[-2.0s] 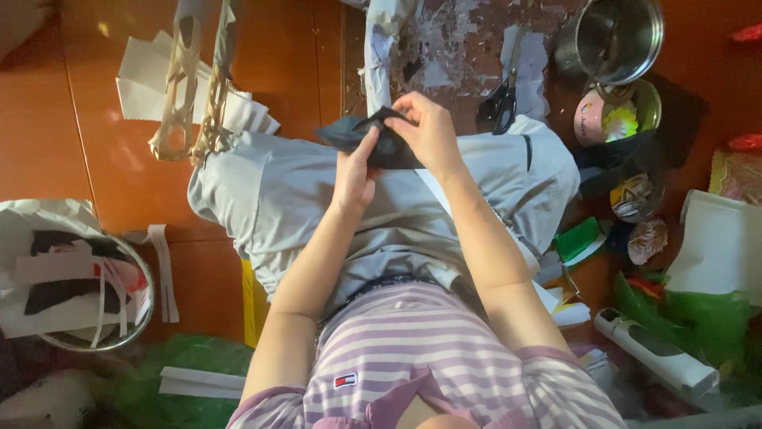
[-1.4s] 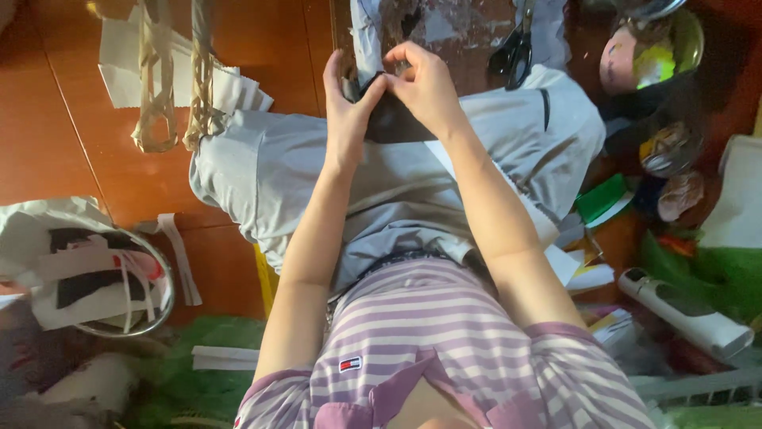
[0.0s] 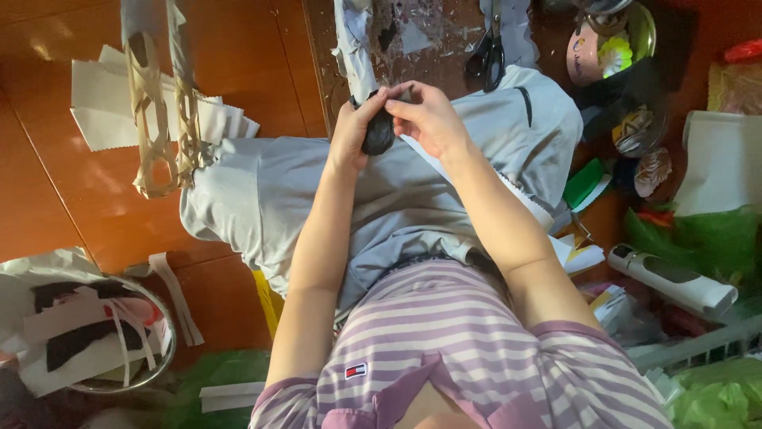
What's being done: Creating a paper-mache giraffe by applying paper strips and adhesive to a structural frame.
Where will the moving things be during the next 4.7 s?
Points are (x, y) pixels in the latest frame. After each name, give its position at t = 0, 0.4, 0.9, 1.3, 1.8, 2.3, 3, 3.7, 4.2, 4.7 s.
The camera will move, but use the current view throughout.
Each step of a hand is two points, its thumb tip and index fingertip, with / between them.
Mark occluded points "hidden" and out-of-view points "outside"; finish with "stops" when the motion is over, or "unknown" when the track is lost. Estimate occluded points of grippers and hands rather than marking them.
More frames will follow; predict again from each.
black paper piece: (377, 131) (377, 131) (385, 136) (387, 136) (391, 143) (383, 147) (377, 153) (386, 131) (394, 128) (384, 126)
long white paper strip: (500, 182) (500, 182) (500, 182) (454, 164) (470, 188) (464, 196) (533, 144) (600, 74) (562, 30) outside
paper-mache giraffe frame: (354, 42) (359, 41) (379, 26) outside outside outside outside outside outside outside
left hand: (382, 92)/(389, 94) (373, 83)/(387, 96) (381, 98)/(388, 108) (382, 103)/(383, 91) (379, 118)/(378, 102) (380, 117)/(384, 119) (388, 118)/(391, 122) (378, 111)/(380, 114) (376, 105)/(382, 108) (367, 85)/(385, 81)
right hand: (391, 104)/(393, 96) (379, 96)/(385, 94) (364, 91)/(379, 86) (413, 123)/(424, 94) (420, 128)/(425, 129) (423, 140)/(427, 136) (527, 61)/(526, 64) outside outside outside

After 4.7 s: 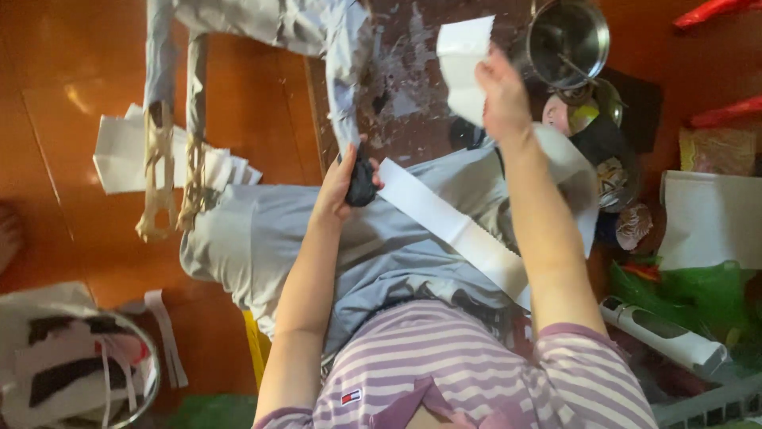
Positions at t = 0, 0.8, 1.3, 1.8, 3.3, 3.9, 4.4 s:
black paper piece: (360, 182) (359, 191) (369, 195) stops
long white paper strip: (469, 74) (459, 160) (464, 153) (478, 157) (468, 161) (451, 148) (308, 153)
paper-mache giraffe frame: (268, 21) (343, 61) (340, 50) (340, 50) (292, 12) stops
left hand: (349, 142)/(366, 138) (332, 152)/(351, 159) (341, 157)/(344, 162) (352, 171)/(347, 168) (384, 170)/(373, 162) (374, 171)/(348, 146) (288, 139)/(240, 124)
right hand: (478, 67)/(471, 41) (370, 177)/(349, 160) (402, 167)/(393, 188) (394, 161)/(388, 161) (369, 149)/(370, 155) (361, 143)/(355, 147) (361, 137)/(355, 138)

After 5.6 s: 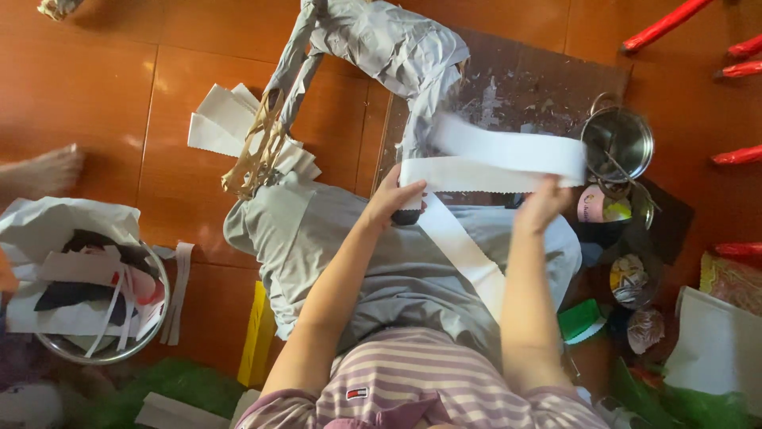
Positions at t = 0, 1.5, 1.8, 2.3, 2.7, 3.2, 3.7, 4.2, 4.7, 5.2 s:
long white paper strip: (518, 155) (345, 75) (486, 131) (520, 137) (502, 141) (382, 145) (490, 129) (460, 146) (431, 133) (399, 103)
paper-mache giraffe frame: (383, 48) (424, 92) (419, 77) (416, 79) (413, 83) (393, 60) (386, 52) (379, 57) (378, 62) (372, 47)
left hand: (424, 182)/(420, 168) (360, 84)/(335, 58) (470, 176)/(489, 126) (415, 167)/(411, 151) (421, 173)/(392, 138) (412, 171)/(376, 126) (463, 161)/(465, 97) (417, 157)/(401, 124) (414, 158)/(387, 122) (428, 156)/(421, 109)
right hand: (554, 167)/(555, 161) (407, 155)/(413, 139) (415, 171)/(433, 150) (518, 147)/(519, 142) (483, 163)/(482, 150) (395, 141)/(384, 145) (426, 143)/(417, 149) (514, 146)/(510, 140) (405, 127)/(413, 117) (426, 120)/(404, 112)

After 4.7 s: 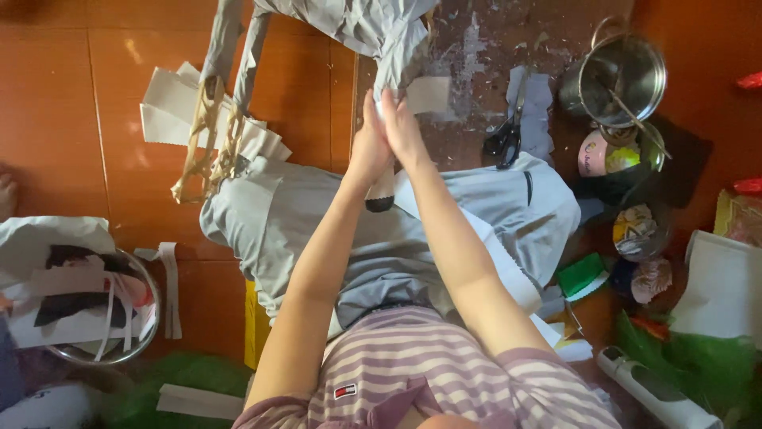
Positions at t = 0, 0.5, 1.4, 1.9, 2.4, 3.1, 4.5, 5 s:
long white paper strip: (417, 98) (374, 68) (442, 89) (430, 119) stops
paper-mache giraffe frame: (345, 21) (336, 4) (389, 40) (420, 20) stops
left hand: (399, 128)/(366, 89) (412, 126)/(399, 74) (428, 145)/(436, 119) (300, 268)/(296, 267) (312, 386)/(308, 364) (312, 352)/(309, 339) unknown
right hand: (386, 94)/(396, 81) (407, 85)/(383, 77) (482, 354)/(491, 366) (355, 361)/(345, 362) (320, 339)/(316, 333) (338, 331)/(326, 332) (332, 321)/(313, 321) (441, 203)/(430, 195)

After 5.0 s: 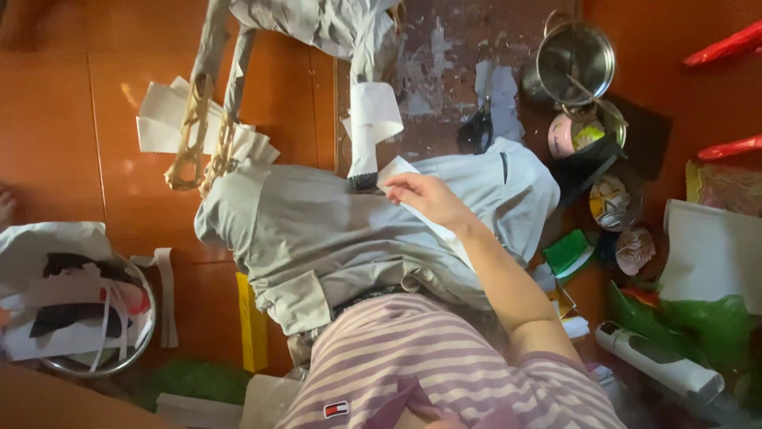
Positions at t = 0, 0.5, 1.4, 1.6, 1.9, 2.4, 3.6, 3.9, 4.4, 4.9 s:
long white paper strip: (373, 117) (373, 117) (425, 96) (428, 100) (429, 101) (353, 107) (392, 92) (396, 94) (395, 99) (408, 105)
paper-mache giraffe frame: (312, 21) (312, 21) (323, 9) (321, 12) (322, 19) (324, 9) (322, 18) (328, 21) stops
right hand: (394, 195)/(384, 188) (398, 133)/(389, 141) (446, 89)/(450, 81) (486, 82)/(486, 78) (513, 78)/(518, 72) (385, 73)/(359, 82) (393, 147)/(385, 149) (363, 173)/(384, 134) (414, 99)/(390, 95) (443, 99)/(438, 98)

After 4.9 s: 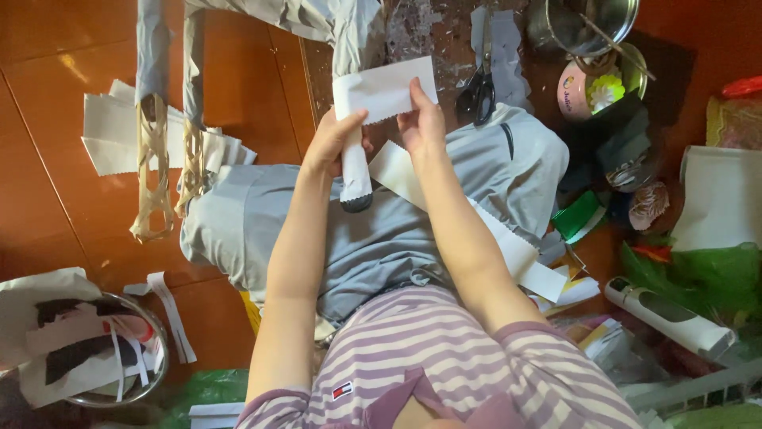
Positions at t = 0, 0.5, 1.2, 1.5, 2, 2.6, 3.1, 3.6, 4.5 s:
long white paper strip: (379, 93) (379, 92) (367, 112) (364, 123) (363, 147) (363, 150) (358, 143) (370, 133) (375, 132)
paper-mache giraffe frame: (280, 14) (291, 21) (294, 25) (292, 16) (288, 8) outside outside outside (291, 14)
thin glue stick: (617, 45) (617, 45) (617, 45) (617, 45) (611, 35) (606, 27) (567, 34) (424, 91) (342, 111)
left hand: (362, 110)/(365, 106) (365, 110)/(339, 77) (389, 132)/(345, 79) (347, 91)/(328, 76) (334, 73)/(348, 66) (340, 70)/(343, 80) (332, 70)/(345, 57) (330, 73)/(341, 53) (305, 75)/(346, 60)
right hand: (417, 81)/(411, 80) (351, 107)/(367, 79) (356, 57)/(350, 62) (358, 60)/(348, 63) (354, 110)/(371, 73) (601, 52)/(612, 29) (562, 77)/(556, 69) (471, 114)/(457, 90) (415, 153)/(402, 113)

